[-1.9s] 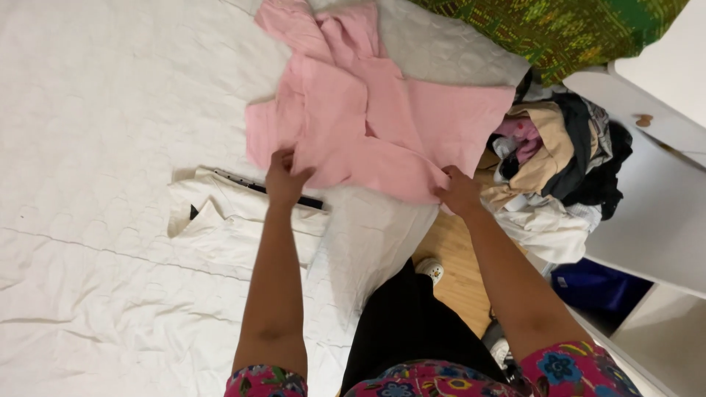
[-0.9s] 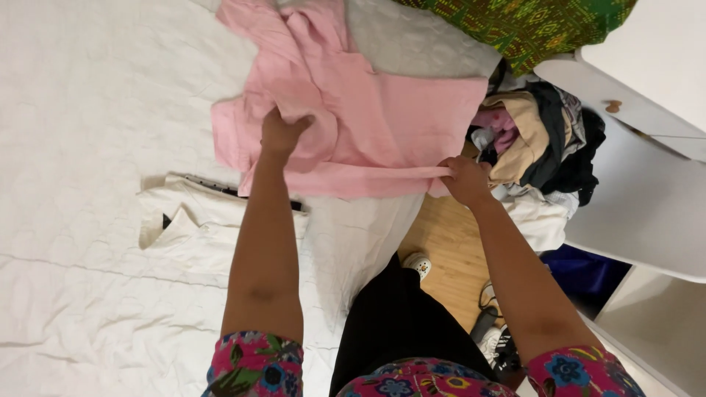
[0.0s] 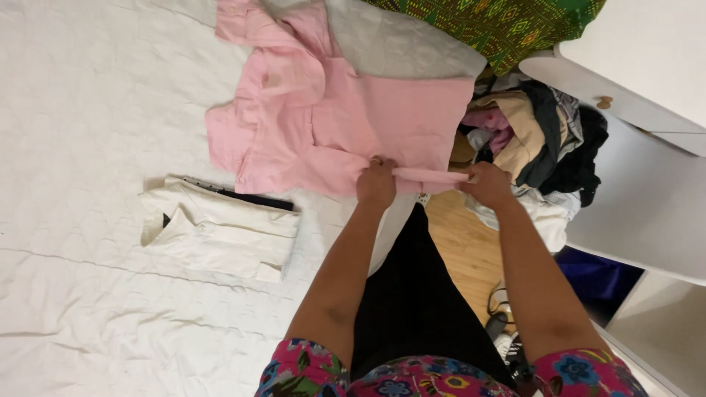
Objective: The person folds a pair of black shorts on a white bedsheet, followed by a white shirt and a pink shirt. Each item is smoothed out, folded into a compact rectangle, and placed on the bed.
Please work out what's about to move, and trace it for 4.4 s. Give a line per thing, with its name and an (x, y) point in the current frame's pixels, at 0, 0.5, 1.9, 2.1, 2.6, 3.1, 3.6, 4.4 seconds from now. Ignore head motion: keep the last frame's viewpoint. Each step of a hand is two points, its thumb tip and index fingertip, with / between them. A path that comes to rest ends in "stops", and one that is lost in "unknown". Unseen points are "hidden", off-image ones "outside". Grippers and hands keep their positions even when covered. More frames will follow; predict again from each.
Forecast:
pink long-sleeved shirt: (336, 130) (330, 127) (338, 149) (334, 150) (331, 148) (316, 156) (301, 163) (268, 176)
left hand: (391, 177)/(395, 160) (373, 184)/(353, 177) (258, 197)/(257, 199) (247, 208)/(247, 210) (256, 200)/(261, 200) (249, 204)/(234, 227) (282, 114)/(229, 92) (233, 130)/(234, 124)
right hand: (459, 187)/(467, 176) (431, 180)/(439, 162) (492, 167)/(490, 163) (471, 182)/(475, 174) (383, 225)/(374, 199) (391, 209)/(385, 196) (359, 153)/(352, 143) (245, 107)/(223, 94)

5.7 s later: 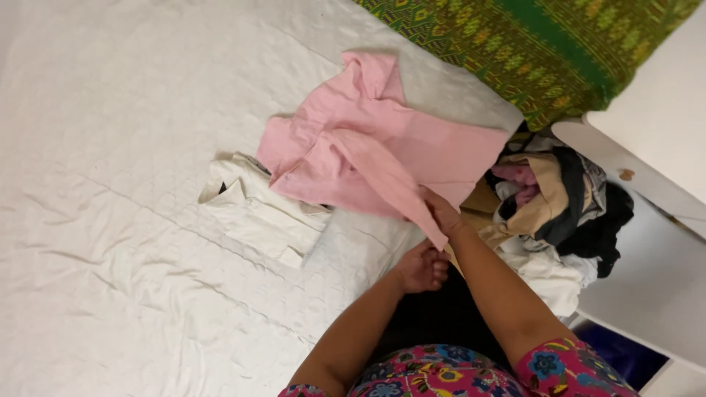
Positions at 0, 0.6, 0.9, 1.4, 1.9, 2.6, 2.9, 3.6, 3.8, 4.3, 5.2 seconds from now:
pink long-sleeved shirt: (370, 152) (358, 153) (360, 160) (355, 165) (349, 169) (357, 171) (365, 173) (355, 182) (350, 176) (340, 174) (355, 176)
left hand: (432, 245)/(435, 258) (303, 168)/(310, 166) (279, 191)/(290, 186) (281, 194)/(291, 186) (256, 190)/(265, 193) (387, 131)/(394, 110) (355, 137)/(354, 131) (194, 151)/(187, 151) (209, 185)/(201, 190) (309, 137)/(270, 115) (281, 108)/(282, 108)
right hand: (423, 189)/(407, 188) (460, 243)/(458, 228) (462, 231)/(468, 225) (469, 212)/(477, 205) (457, 212)/(467, 201) (442, 159)/(443, 138) (455, 166)/(457, 157) (456, 208)/(446, 198) (453, 209)/(446, 202) (397, 201)/(398, 170) (450, 217)/(453, 205)

